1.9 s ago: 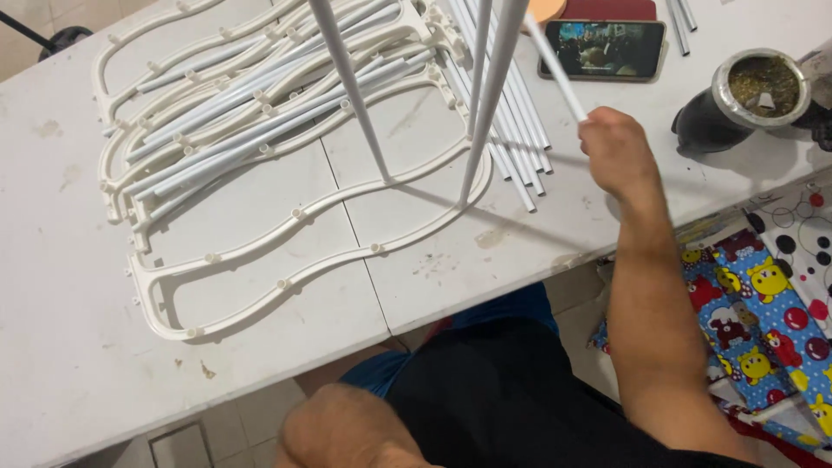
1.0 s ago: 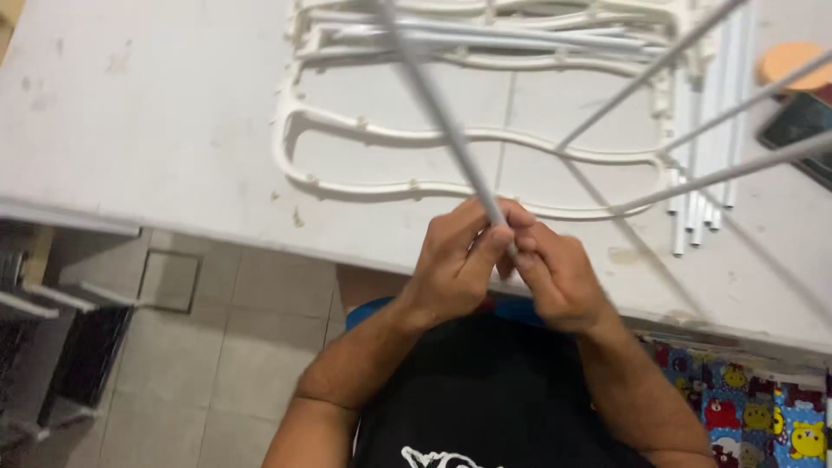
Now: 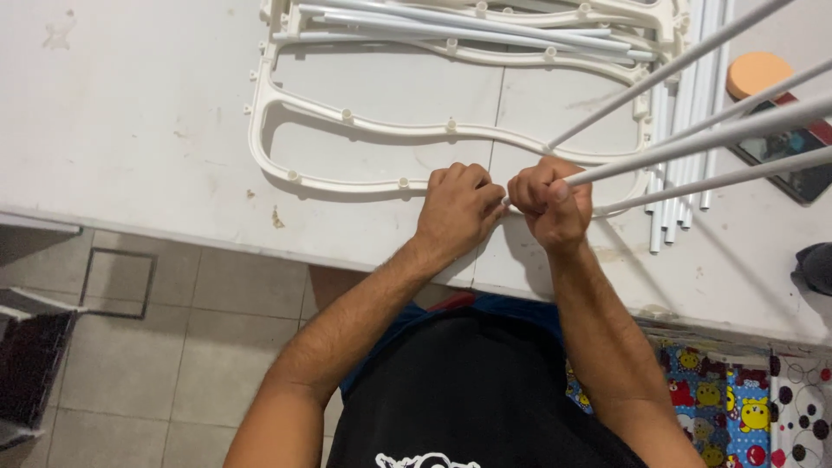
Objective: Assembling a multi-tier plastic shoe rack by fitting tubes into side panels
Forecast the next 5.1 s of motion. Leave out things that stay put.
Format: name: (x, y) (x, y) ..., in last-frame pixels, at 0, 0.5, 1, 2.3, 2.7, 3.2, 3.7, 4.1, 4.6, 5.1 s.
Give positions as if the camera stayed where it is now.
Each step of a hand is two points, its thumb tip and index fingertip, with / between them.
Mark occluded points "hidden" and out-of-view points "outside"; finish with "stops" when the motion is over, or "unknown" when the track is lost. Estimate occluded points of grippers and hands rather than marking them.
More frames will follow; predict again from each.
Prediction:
white wavy plastic side panel: (451, 156) (455, 165) (449, 165) (447, 160) (439, 170) (442, 167) (440, 175) (457, 168) (464, 172) (456, 176)
white metal tube: (676, 147) (717, 33) outside (721, 34) (680, 84) stops
white metal tube: hidden hidden hidden hidden (741, 86) (737, 81) outside (778, 162) (542, 12) (512, 25)
left hand: (502, 211)/(495, 204) (508, 204)/(497, 211) (511, 213)/(507, 210) (508, 206)/(503, 204) (510, 213)/(502, 208) (510, 216)/(504, 208) (505, 223)/(507, 204) (494, 215)/(496, 207) (420, 201)/(425, 195) (421, 203)/(424, 198)
right hand: (558, 181)/(544, 205) (543, 163)/(529, 197) (643, 163)/(583, 182) (595, 165)/(560, 154) (726, 213)/(724, 208) (729, 180)/(724, 192) outside (635, 247)/(631, 210) (495, 55)/(481, 99) (479, 60)/(466, 104)

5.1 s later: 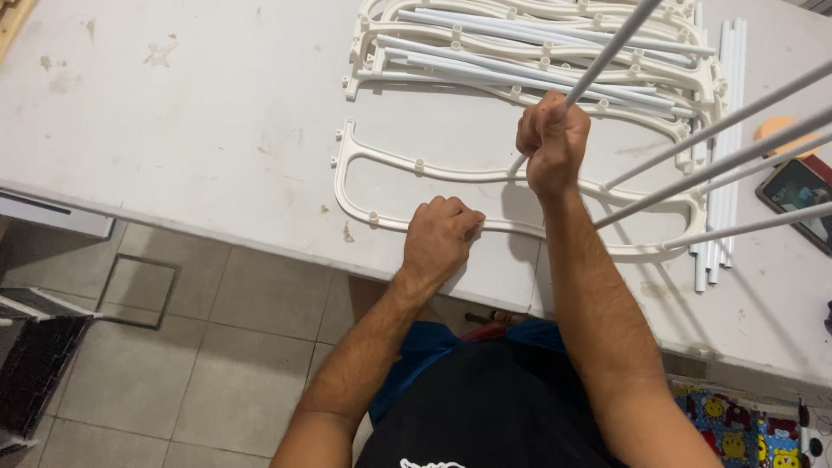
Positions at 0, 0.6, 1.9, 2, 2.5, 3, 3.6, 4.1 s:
white wavy plastic side panel: (514, 202) (510, 199) (538, 216) (539, 219) (547, 221) (558, 222) stops
white metal tube: (591, 72) (614, 67) (600, 34) stops
white metal tube: hidden hidden (766, 180) (777, 191) (805, 302) (682, 153) (754, 118) (763, 23)
left hand: (479, 224)/(481, 220) (478, 227)/(480, 222) (521, 251)/(518, 244) (522, 253)/(518, 240) (500, 268)/(506, 257) (508, 271)/(506, 254) (508, 272)/(507, 257) (495, 264)/(494, 258)
right hand: (564, 98)/(541, 136) (566, 104)/(538, 135) (725, 237)/(729, 229) (740, 241)/(726, 229) outside (597, 212)/(543, 235) (567, 235)/(532, 251) (552, 245)/(524, 252)

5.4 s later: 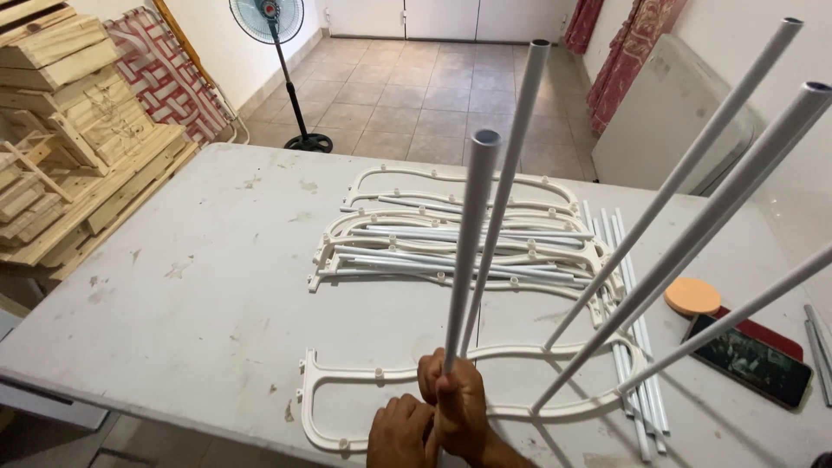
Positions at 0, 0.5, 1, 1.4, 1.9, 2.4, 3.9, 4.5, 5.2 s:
white wavy plastic side panel: (474, 380) (463, 386) (467, 388) (465, 388) (461, 391) (456, 397) (459, 385) (462, 391) (468, 387)
white metal tube: (468, 247) (455, 337) stops
white metal tube: hidden hidden (649, 320) (654, 313) outside (494, 373) (403, 223) (358, 192) (374, 205)
left hand: (442, 423)/(430, 426) (438, 426)/(431, 431) (446, 425)/(440, 423) (445, 423)/(438, 424) (443, 431)/(436, 423) (377, 406)/(367, 389) (386, 382)/(381, 369) (388, 380)/(376, 378) (388, 378)/(381, 379)
right hand: (444, 382)/(434, 396) outside (673, 396)/(674, 412) (685, 406)/(683, 408) (829, 436)/outside (439, 410)/(443, 423) (364, 311)/(366, 344) (346, 285)/(352, 317) (349, 302)/(360, 325)

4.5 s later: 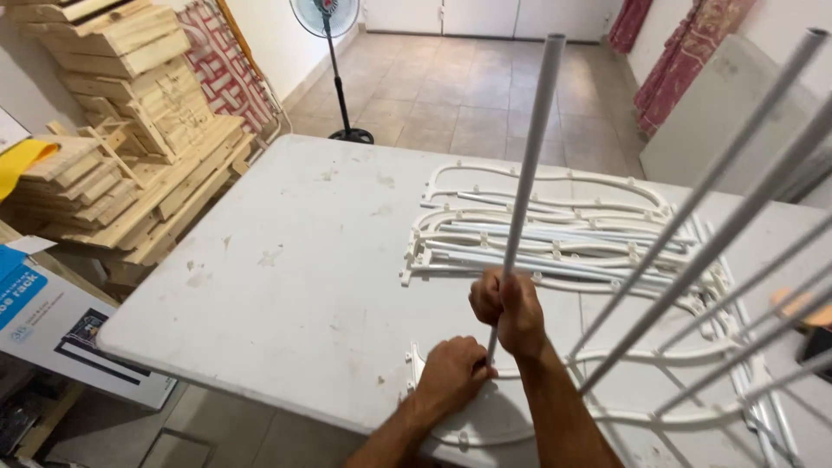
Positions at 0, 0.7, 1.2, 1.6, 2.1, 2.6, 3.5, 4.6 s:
white wavy plastic side panel: (578, 387) (582, 385) (556, 379) (567, 381) (559, 375) (562, 383) (572, 380) (571, 378)
white metal tube: (526, 182) (539, 196) (532, 299) stops
white metal tube: hidden hidden hidden (784, 325) (803, 331) outside (449, 419) (456, 416)
left hand: (497, 372)/(482, 370) (494, 371)/(485, 371) (479, 367)/(479, 361) (473, 384)/(469, 367) (487, 425)/(485, 420) (492, 428)/(488, 424) (469, 437)/(452, 422) (439, 404)/(439, 400)
right hand: (509, 275)/(499, 308) (508, 292)/(502, 316) (524, 440)/(536, 379) (807, 451)/(795, 442) (825, 426)/(815, 408) outside (516, 462)/(489, 453) (498, 432)/(485, 445)

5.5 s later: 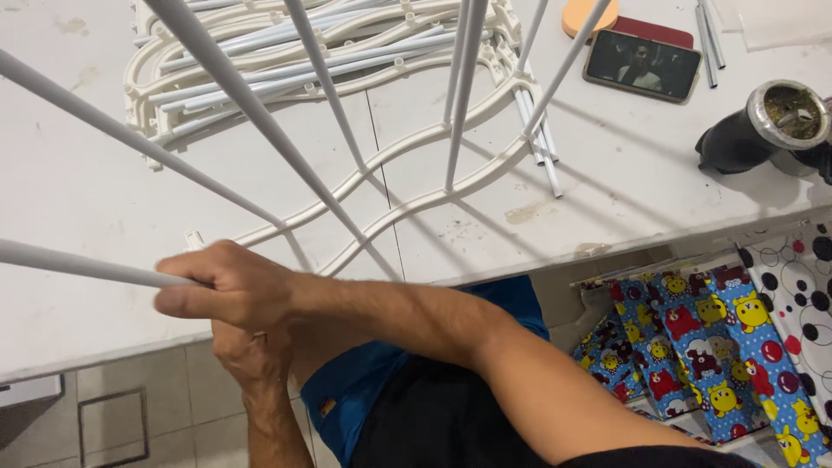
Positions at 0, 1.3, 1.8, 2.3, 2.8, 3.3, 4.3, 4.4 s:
white wavy plastic side panel: (367, 198) (364, 202) (367, 205) (380, 197) (397, 187) (375, 200) (354, 208) (354, 208)
white metal tube: (110, 270) (65, 276) outside outside (69, 112) outside stops
left hand: (272, 309)/(249, 291) (267, 300)/(266, 320) (266, 319)/(256, 314) unknown
right hand: (157, 301)/(191, 308) (55, 294)/(130, 309) (12, 275)/(101, 314) (21, 290)/(95, 312) (130, 269)/(182, 298) (451, 332)/(459, 328) (596, 163)/(585, 170) (620, 159)/(604, 193)

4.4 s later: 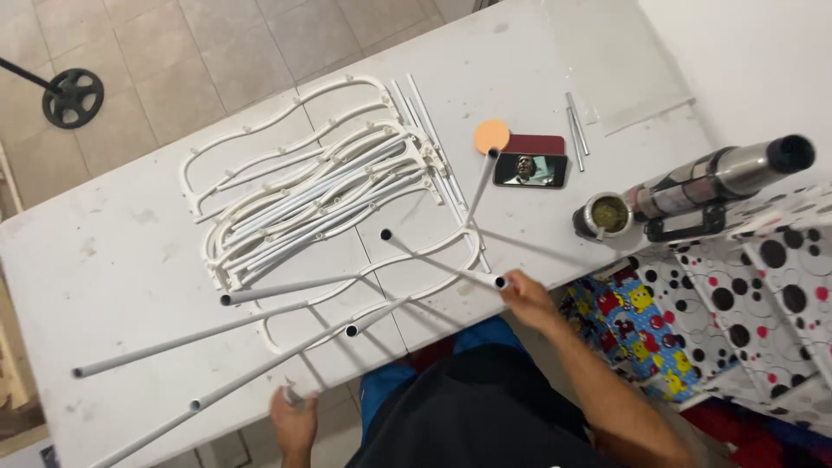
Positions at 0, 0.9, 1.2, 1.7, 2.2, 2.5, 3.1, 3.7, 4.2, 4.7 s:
white wavy plastic side panel: (286, 133) (286, 133) (286, 133) (286, 133) (286, 133) (277, 130) (282, 126) (279, 122) (244, 127) (150, 126)
left hand: (313, 392)/(282, 388) (358, 421)/(354, 415) (209, 427)/(199, 427) (139, 241)/(139, 236) (195, 191)/(179, 191) (197, 196)/(181, 191) (194, 202)/(179, 195) (198, 197)/(174, 188) (147, 206)/(146, 198) (6, 177)/(14, 195)
right hand: (496, 288)/(500, 289) (507, 260)/(512, 259) (512, 282)/(516, 287) (543, 395)/(549, 405) outside outside outside (544, 461)/(547, 467) (508, 432)/(511, 436) (510, 395)/(510, 396)

